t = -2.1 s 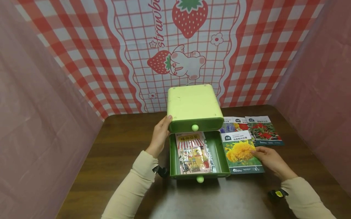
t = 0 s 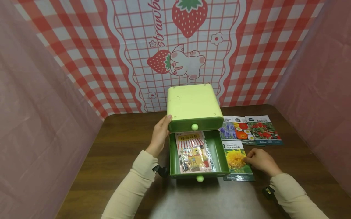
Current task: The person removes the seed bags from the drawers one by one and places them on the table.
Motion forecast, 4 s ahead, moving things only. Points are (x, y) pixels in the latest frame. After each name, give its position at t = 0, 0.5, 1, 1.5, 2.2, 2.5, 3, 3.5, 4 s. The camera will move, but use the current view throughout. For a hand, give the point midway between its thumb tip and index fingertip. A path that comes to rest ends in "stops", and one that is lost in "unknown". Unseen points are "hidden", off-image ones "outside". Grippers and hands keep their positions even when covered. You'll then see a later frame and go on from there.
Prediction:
yellow sunflower seed packet: (236, 160) (235, 151) stops
right hand: (248, 159) (250, 146) (237, 134) (214, 140) (201, 150) (201, 152) (199, 152) (197, 152) (197, 147)

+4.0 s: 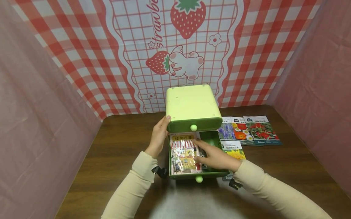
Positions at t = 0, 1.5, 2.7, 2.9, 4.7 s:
pink illustrated seed packet: (185, 154) (186, 154) (197, 152) (201, 154) hidden
right hand: (196, 147) (200, 151) (209, 143) (213, 145) unknown

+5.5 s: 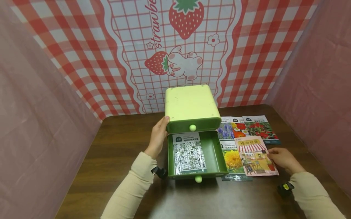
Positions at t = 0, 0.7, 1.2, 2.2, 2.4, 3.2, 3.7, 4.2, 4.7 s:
right hand: (270, 153) (271, 158) (272, 157) (251, 132) (238, 133) (200, 144) (198, 150) stops

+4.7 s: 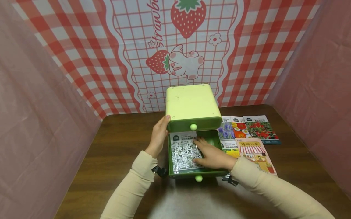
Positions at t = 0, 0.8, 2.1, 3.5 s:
white flower seed packet: (186, 153) (186, 153) (188, 153) (213, 158)
right hand: (197, 149) (201, 141) (200, 150) (227, 154)

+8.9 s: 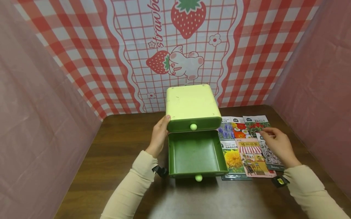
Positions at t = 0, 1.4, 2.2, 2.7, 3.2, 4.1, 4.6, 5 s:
green drawer with round knob: (197, 155) (197, 155) (197, 155) (197, 155) (197, 155) (197, 154) (196, 147) (196, 144)
right hand: (264, 130) (212, 165) (207, 184) (206, 183) (203, 181) (200, 176) (199, 165) (198, 157)

